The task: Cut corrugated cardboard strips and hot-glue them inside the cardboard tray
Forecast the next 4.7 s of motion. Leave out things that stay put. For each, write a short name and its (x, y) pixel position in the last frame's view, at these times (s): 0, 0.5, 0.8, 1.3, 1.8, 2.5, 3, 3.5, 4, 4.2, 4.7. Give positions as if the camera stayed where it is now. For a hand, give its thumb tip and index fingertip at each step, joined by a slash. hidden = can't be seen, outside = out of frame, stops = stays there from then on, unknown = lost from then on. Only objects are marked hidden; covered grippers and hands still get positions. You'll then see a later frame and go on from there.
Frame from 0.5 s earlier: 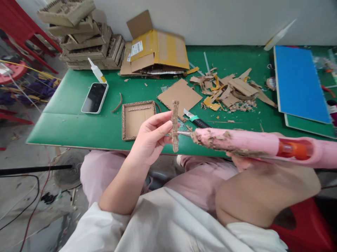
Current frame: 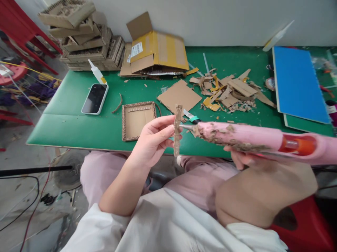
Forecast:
pink hot glue gun: hidden (272, 119) (257, 129) (262, 133) (253, 133) (256, 139) stops
corrugated cardboard strip: (177, 130) (136, 125) (133, 115) (137, 117) (135, 120) (139, 127) (142, 128) (145, 128) stops
left hand: (177, 128)/(176, 118) (137, 121)/(138, 112) (135, 114)/(137, 109) (135, 118)/(139, 113) (134, 120)/(139, 117) (135, 126)/(136, 128) (137, 132)/(140, 134) (139, 128)/(141, 133) stops

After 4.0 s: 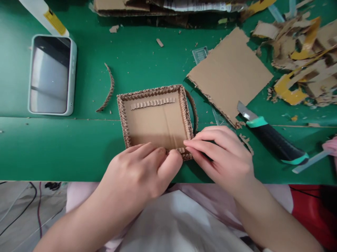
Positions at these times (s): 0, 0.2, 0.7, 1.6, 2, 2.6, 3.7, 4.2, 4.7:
corrugated cardboard strip: (175, 150) (175, 150) (174, 150) (156, 154) (158, 155) (163, 153) stops
left hand: (166, 158)/(166, 164) (166, 159)/(167, 163) (166, 159)/(168, 160) (113, 148)/(126, 145) (130, 166)/(139, 162) (143, 160)/(148, 154) (143, 158)/(148, 158) (128, 165)/(143, 161) (151, 177)/(166, 164)
right hand: (192, 149)/(186, 146) (190, 149)/(182, 147) (189, 150)/(182, 148) (179, 154)/(172, 155) (179, 152)/(173, 150) (184, 150)/(177, 151) (187, 150)/(176, 152) (188, 150)/(181, 150) (191, 154)/(177, 151)

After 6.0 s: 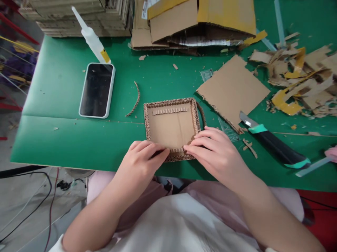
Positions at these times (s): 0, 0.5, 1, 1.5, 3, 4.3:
pink hot glue gun: (332, 154) (332, 154) outside outside outside outside
clear plastic ruler: (226, 128) (226, 128) (226, 128) (226, 128) (226, 128) (257, 92)
left hand: (162, 156)/(170, 152) (161, 154)/(170, 153) (160, 153)/(165, 146) (166, 154)/(169, 146) (174, 155)/(179, 150) (185, 164)/(191, 158)
right hand: (193, 149)/(186, 150) (189, 148)/(184, 150) (332, 167)/outside outside (218, 131)/(222, 125) (289, 129)/(269, 120)

